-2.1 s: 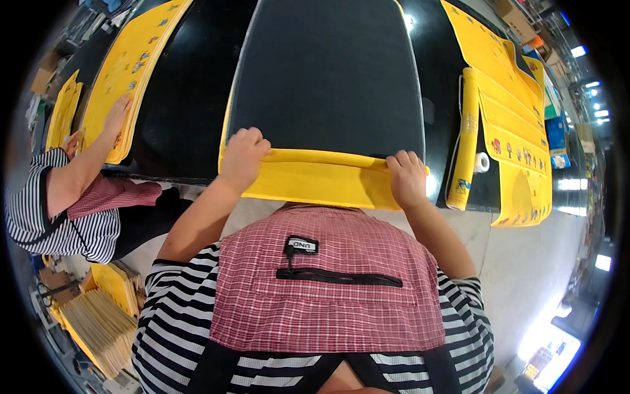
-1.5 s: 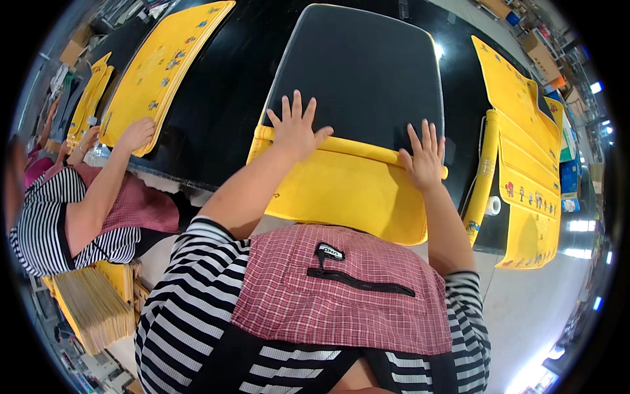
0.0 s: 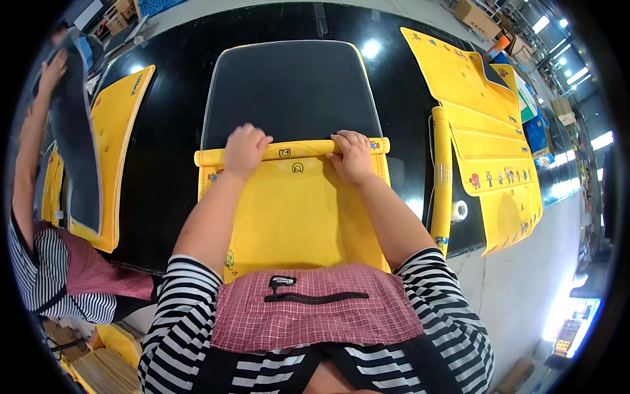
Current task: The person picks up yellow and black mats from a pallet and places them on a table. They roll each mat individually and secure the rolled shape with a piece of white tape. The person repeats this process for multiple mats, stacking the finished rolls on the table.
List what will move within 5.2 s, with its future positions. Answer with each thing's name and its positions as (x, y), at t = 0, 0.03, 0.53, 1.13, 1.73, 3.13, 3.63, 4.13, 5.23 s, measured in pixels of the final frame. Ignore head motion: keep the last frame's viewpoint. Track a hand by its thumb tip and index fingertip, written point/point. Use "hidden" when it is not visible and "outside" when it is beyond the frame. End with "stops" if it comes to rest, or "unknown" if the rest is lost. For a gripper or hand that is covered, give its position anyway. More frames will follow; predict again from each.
yellow cartoon mat with black backing: (292, 116) (291, 116) (280, 154) (282, 164) (294, 132) (291, 221) (287, 225) (286, 226) (289, 220)
left hand: (267, 138)/(262, 137) (265, 143)/(261, 142) (270, 211)/(261, 197) (301, 210)/(292, 177) (281, 166)/(276, 141) (222, 249)/(200, 236) (222, 256)/(200, 245) (222, 261)/(201, 248) (286, 241)/(270, 209)
right hand: (330, 155)/(333, 137) (329, 153)/(332, 136) (336, 205)/(336, 190) (341, 197)/(341, 182) (312, 166)/(324, 140) (390, 241)/(407, 221) (395, 242)/(403, 226) (387, 245)/(398, 225) (383, 208)/(390, 189)

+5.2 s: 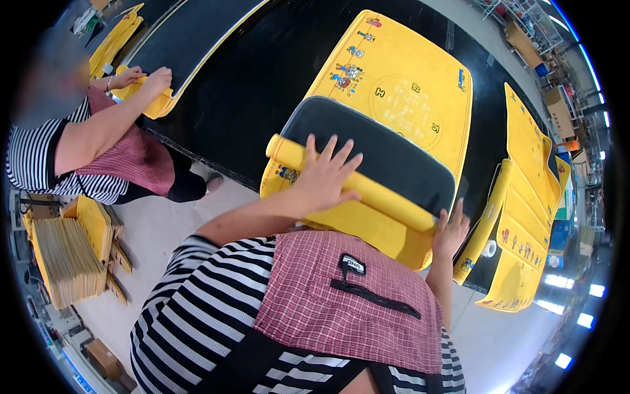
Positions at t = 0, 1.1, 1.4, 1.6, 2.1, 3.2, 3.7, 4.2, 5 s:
yellow cartoon mat with black backing: (364, 177) (367, 188) (366, 190) (366, 185) (380, 195) (379, 191) (368, 177) (368, 186) (366, 204)
white tape roll: (488, 248) (488, 248) (488, 248) (488, 248) (488, 248) (494, 244) (412, 190) (398, 189) (359, 236)
left hand: (357, 193)/(358, 157) (354, 204)/(356, 179) (355, 214)/(363, 183) (374, 220)/(390, 190) (362, 209)/(386, 186) (376, 212)/(391, 186) (376, 213)/(389, 184) (384, 206)/(392, 165) (374, 185)/(367, 175)
right hand: (441, 213)/(454, 200) (391, 220)/(408, 200) (385, 225)/(408, 201) (386, 224)/(412, 196) (497, 254)/(501, 256) (493, 244)/(496, 237) (407, 184)/(411, 185) (396, 189)/(398, 184) (367, 221)/(398, 183)

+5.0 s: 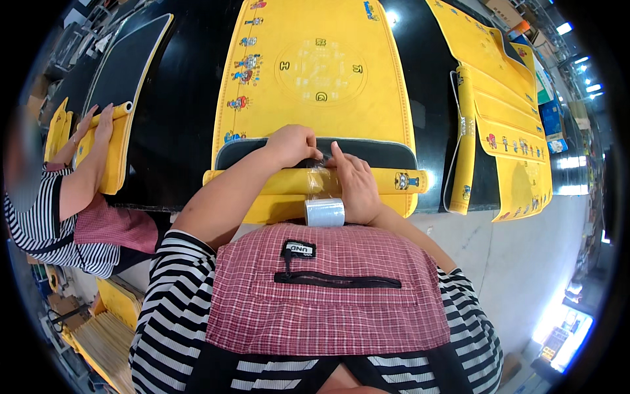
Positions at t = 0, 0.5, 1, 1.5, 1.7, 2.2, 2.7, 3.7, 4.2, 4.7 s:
yellow cartoon mat with black backing: (317, 178) (314, 171) (326, 171) (315, 144) (309, 127) (313, 88) (315, 115) (319, 45) (406, 88) (463, 134)
white tape roll: (324, 212) (322, 206) (319, 182) (327, 133) (319, 162) (320, 76) (325, 182) (318, 82) (391, 126) (427, 142)
left hand: (319, 155)/(308, 149) (318, 165)/(315, 165) (314, 147)/(313, 147) (300, 163)/(299, 137) (300, 142)/(299, 115) (300, 112)/(299, 86) (295, 137)/(295, 119) (302, 75)/(303, 56) (367, 121)/(361, 98) (259, 172)/(254, 150)
right hand: (323, 195)/(334, 144) (327, 190)/(335, 139) (322, 171)/(328, 128) (321, 137)/(316, 120) (316, 154)/(313, 131) (324, 79)/(319, 73) (317, 182)/(316, 147) (318, 79)/(313, 65) (391, 118)/(379, 107) (435, 143)/(433, 134)

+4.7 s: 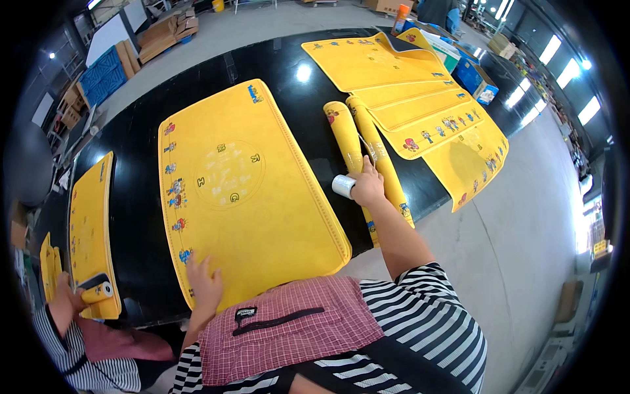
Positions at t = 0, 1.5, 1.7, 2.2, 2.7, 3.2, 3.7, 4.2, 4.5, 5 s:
yellow cartoon mat with black backing: (355, 167) (370, 170) stops
yellow cartoon mat with black backing: (241, 192) (227, 205) (229, 200) (223, 209) (207, 76) (238, 184) (236, 190) (174, 111) (213, 171) (228, 193)
white tape roll: (344, 186) (356, 201) stops
left hand: (218, 273)/(207, 258) (230, 283)/(218, 265) (246, 280)/(223, 262) (282, 250)/(279, 244) (124, 182)/(121, 178) (209, 275)/(210, 269) (217, 296)/(218, 294) (78, 191)/(77, 187) (179, 273)/(182, 272) (210, 300)/(213, 300)
right hand: (353, 183)/(349, 175) (223, 262)/(227, 248) (208, 244)/(208, 242) (133, 173)/(135, 184) (289, 49)/(284, 33) (322, 204)/(322, 191) (342, 227)/(338, 213) (305, 64)/(297, 54) (318, 186)/(315, 170) (333, 227)/(329, 208)

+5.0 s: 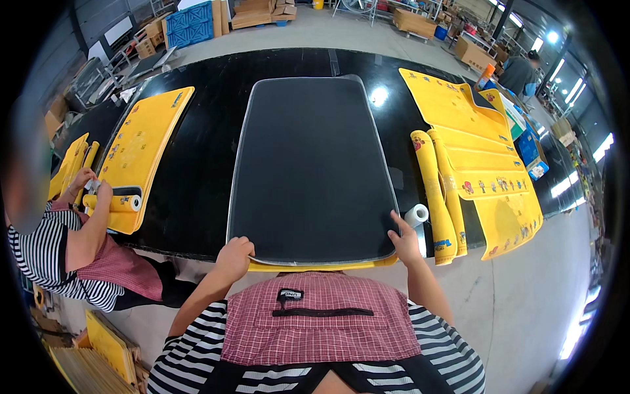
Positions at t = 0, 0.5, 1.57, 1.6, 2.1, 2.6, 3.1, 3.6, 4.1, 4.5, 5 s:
yellow cartoon mat with black backing: (311, 165) (320, 163) (318, 169) (319, 170) (322, 171) (320, 179) (312, 182) (329, 180) (328, 172) stops
left hand: (248, 255)/(250, 256) (249, 235)/(244, 232) (281, 252)/(283, 239) (280, 253)/(282, 240) (272, 247)/(275, 239) (280, 254)/(283, 249) (292, 249)/(288, 247) (278, 254)/(286, 242) (260, 240)/(255, 234) (254, 240)/(245, 238) (254, 241)/(253, 237)
right hand: (389, 232)/(391, 214) (398, 218)/(386, 212) (325, 252)/(325, 238) (325, 252)/(324, 239) (315, 251)/(315, 242) (327, 255)/(325, 249) (339, 249)/(344, 245) (350, 253)/(343, 243) (350, 240)/(355, 231) (357, 246)/(356, 239) (363, 243)/(358, 240)

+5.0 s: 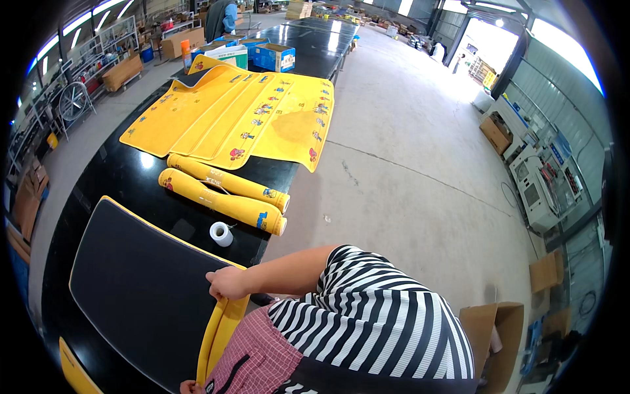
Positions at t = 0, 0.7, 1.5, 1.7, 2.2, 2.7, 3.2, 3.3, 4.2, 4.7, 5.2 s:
yellow cartoon mat with black backing: (150, 291) (151, 290) (151, 290) (148, 289) (133, 286) (129, 290) (119, 287) (117, 284) (164, 320) (138, 307) (126, 290)
left hand: (197, 381)/(194, 378) (196, 381)/(191, 381) (192, 376)/(186, 375) (192, 369)/(180, 368) (155, 339)/(134, 334) (154, 337)/(147, 334) (140, 308)/(123, 303) (133, 301)/(118, 297) (210, 351)/(193, 343) (154, 302)/(137, 294) (143, 308)/(125, 298)
right hand: (226, 296)/(222, 298) (230, 303)/(221, 300) (233, 317)/(209, 305) (226, 325)/(203, 304) (165, 296)/(157, 279) (188, 305)/(169, 283) (144, 271)/(135, 259) (152, 273)/(143, 263) (222, 311)/(201, 299) (173, 293)/(156, 285) (142, 288)/(128, 276)

